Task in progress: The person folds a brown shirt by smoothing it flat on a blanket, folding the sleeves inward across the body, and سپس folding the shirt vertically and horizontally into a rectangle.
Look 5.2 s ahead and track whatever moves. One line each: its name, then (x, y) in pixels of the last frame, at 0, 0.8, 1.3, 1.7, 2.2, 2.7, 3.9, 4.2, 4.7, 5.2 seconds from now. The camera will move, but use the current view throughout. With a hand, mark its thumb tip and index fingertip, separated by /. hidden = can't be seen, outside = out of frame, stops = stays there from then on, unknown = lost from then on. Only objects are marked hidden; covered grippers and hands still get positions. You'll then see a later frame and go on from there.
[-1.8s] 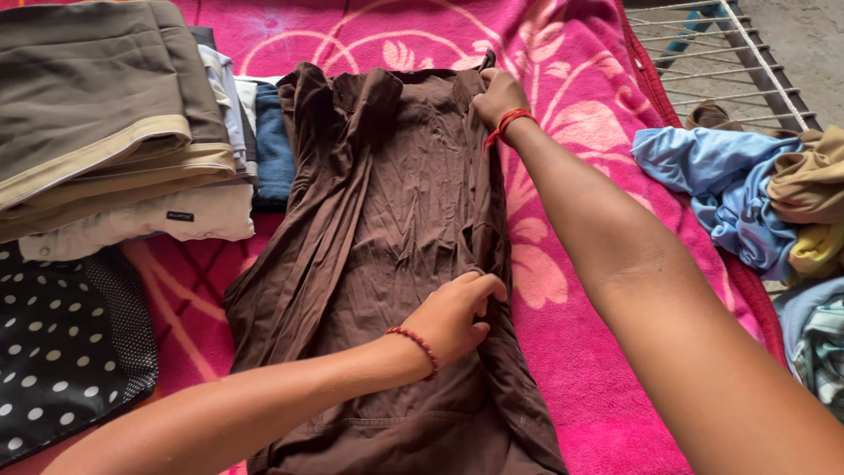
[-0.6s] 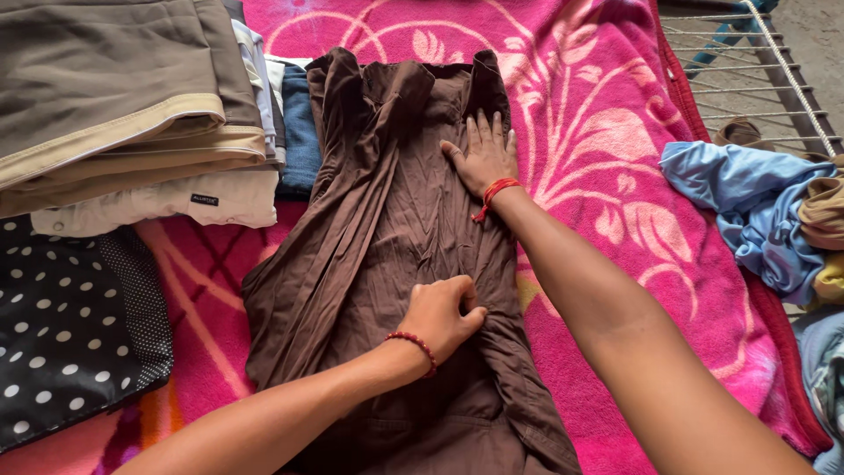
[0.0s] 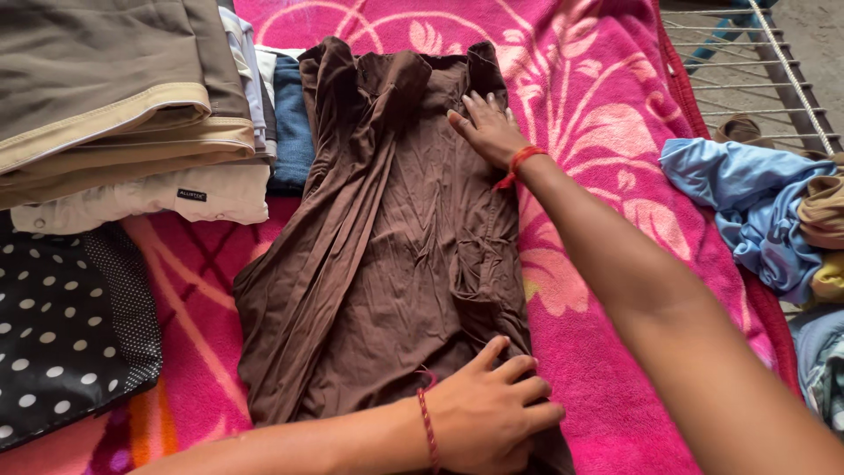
brown shirt with white leaf embroidery: (393, 257) (386, 266) (394, 259) (393, 246) (401, 245) (397, 245) (393, 248) (387, 254) (400, 271) (414, 266)
left hand: (521, 448)/(551, 411) outside/(502, 458) outside/(507, 466) (505, 299)/(501, 292) (499, 322)/(527, 268) (498, 325)/(526, 267) (501, 185)/(494, 148) (498, 181)/(491, 144) (371, 275)/(364, 232) (323, 246)/(287, 239)
right hand: (450, 120)/(466, 95) (446, 313)/(418, 279) (448, 177)/(434, 145) (464, 151)/(451, 115) (468, 197)/(453, 161) (456, 123)/(452, 96) (478, 457)/(458, 380) (471, 454)/(451, 388) (435, 269)/(427, 247) (347, 106)/(379, 76)

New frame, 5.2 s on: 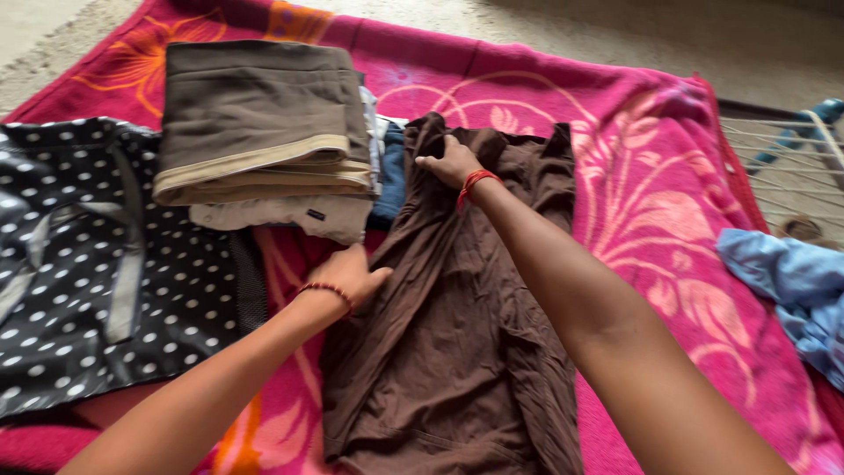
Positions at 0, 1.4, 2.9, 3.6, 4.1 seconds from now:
brown shirt with white leaf embroidery: (464, 301) (486, 298) (492, 303) (497, 300) (496, 293)
left hand: (389, 272)/(359, 263) (469, 339)/(441, 300) (428, 458)/(426, 429) (431, 444)/(431, 437) (451, 415)/(463, 390)
right hand: (421, 159)/(449, 136) (498, 142)/(503, 136) (422, 352)/(396, 324) (440, 304)/(413, 284) (486, 153)/(531, 135)

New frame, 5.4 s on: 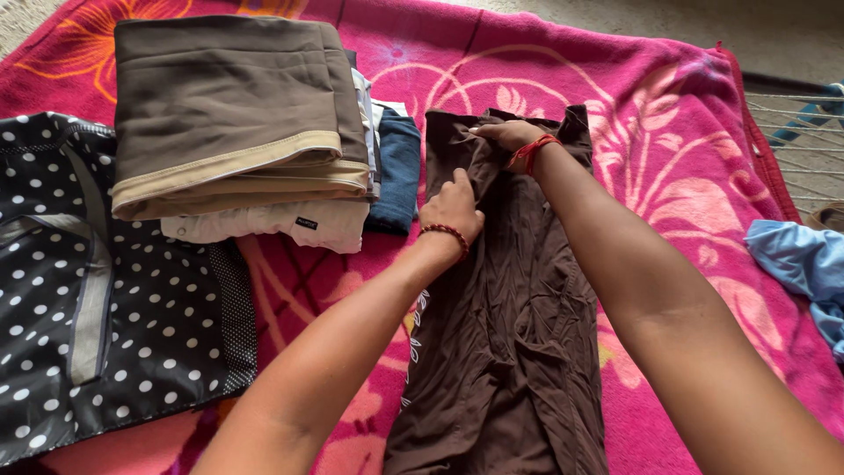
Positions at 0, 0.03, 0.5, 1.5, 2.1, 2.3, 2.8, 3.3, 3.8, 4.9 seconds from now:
brown shirt with white leaf embroidery: (508, 297) (507, 296) (508, 293) (507, 295) (513, 297) (509, 298) (513, 292) (516, 286) stops
left hand: (481, 212)/(460, 180) (481, 210)/(461, 180) (485, 207)/(473, 166) (489, 190)/(476, 178) (513, 311)/(476, 245) (501, 388)/(464, 305) (501, 407)/(468, 318) stops
right hand: (476, 128)/(482, 133) (474, 127)/(474, 136) (472, 132)/(484, 114) (475, 124)/(477, 126) (451, 170)/(454, 131) (418, 285)/(399, 243) (433, 262)/(416, 247) (440, 187)/(441, 156) (443, 141)/(451, 114) (437, 175)/(449, 144)

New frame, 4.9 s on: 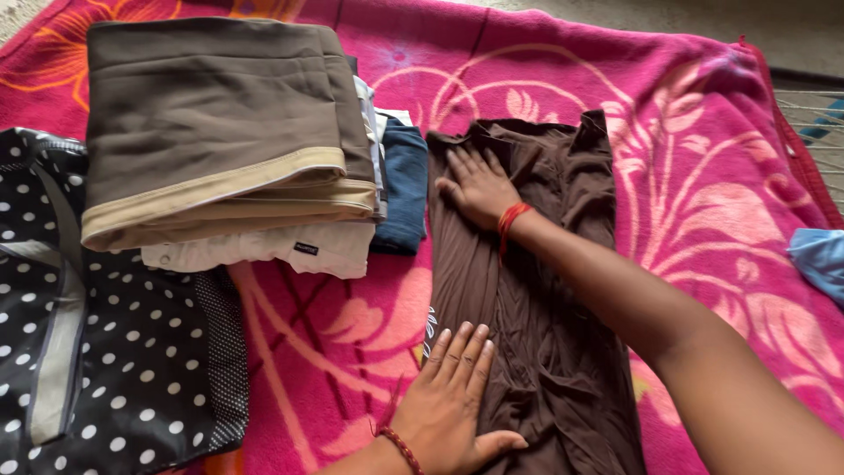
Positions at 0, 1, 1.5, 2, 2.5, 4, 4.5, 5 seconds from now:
brown shirt with white leaf embroidery: (527, 301) (500, 305) (487, 296) (493, 300) (491, 297) (494, 359) (490, 366) (492, 367)
left hand: (521, 443)/(482, 338) (465, 189)/(456, 166) (452, 177)/(412, 159) (462, 186)/(416, 152) (463, 182)/(418, 160) (418, 268)/(453, 251) (416, 247)/(434, 236) (424, 236)/(435, 233)
right hand: (439, 184)/(450, 151) (561, 143)/(579, 131) (560, 168)/(562, 177) (557, 180)/(558, 181) (554, 189)/(550, 174) (580, 284)/(574, 252) (566, 264)/(568, 234) (556, 285)/(564, 265)

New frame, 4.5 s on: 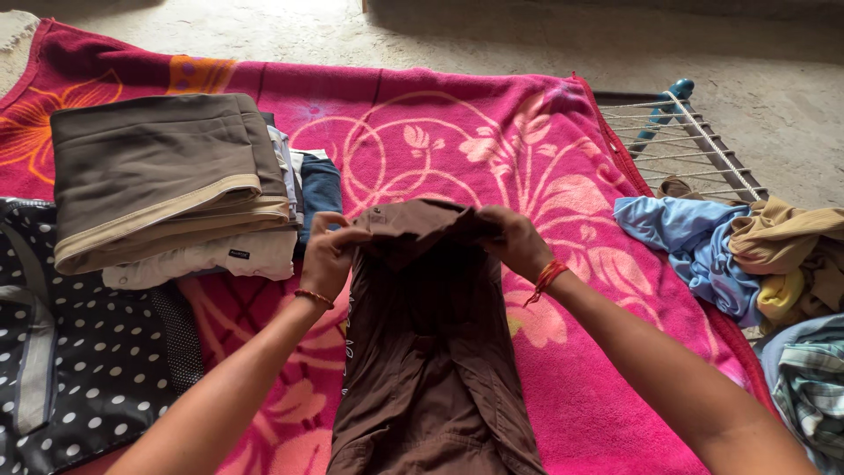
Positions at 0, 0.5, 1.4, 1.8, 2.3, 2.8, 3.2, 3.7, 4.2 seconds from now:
left hand: (355, 246)/(367, 233) (362, 238)/(373, 236) (345, 213)/(377, 257) (371, 229)/(367, 253) (381, 217)/(391, 219) (401, 246)/(407, 245) (413, 307)/(384, 280) (347, 248)/(359, 260) (391, 250)/(364, 258)
right hand: (479, 243)/(476, 218) (473, 261)/(476, 244) (486, 272)/(482, 261) (489, 242)/(496, 240) (499, 224)/(500, 210) (486, 238)/(503, 215) (480, 244)/(495, 211) (486, 244)/(501, 243) (486, 252)/(490, 258)

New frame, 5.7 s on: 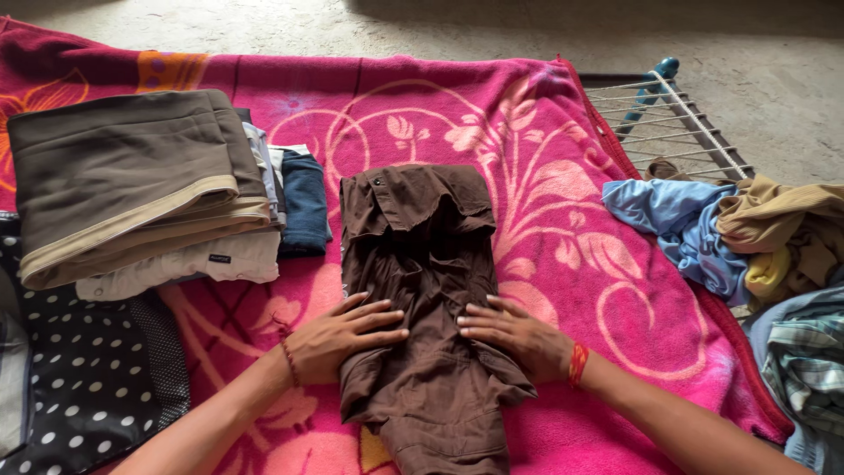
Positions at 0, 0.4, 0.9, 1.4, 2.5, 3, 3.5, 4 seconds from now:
brown shirt with white leaf embroidery: (422, 314) (421, 331) (424, 288) (418, 255) (423, 254) (411, 262) (424, 258) (416, 266)
left hand: (364, 367)/(409, 332) (347, 446)/(401, 381) (349, 302)/(358, 294) (353, 224)/(362, 252) (365, 325)/(371, 285) (346, 331)/(348, 293) (415, 253)/(407, 211) (390, 259)/(378, 232)
right hand: (495, 371)/(464, 329) (511, 415)/(481, 378) (521, 273)/(509, 270) (481, 212)/(483, 240) (492, 314)/(512, 252) (484, 316)/(502, 259) (431, 259)/(440, 219) (442, 260)/(448, 228)

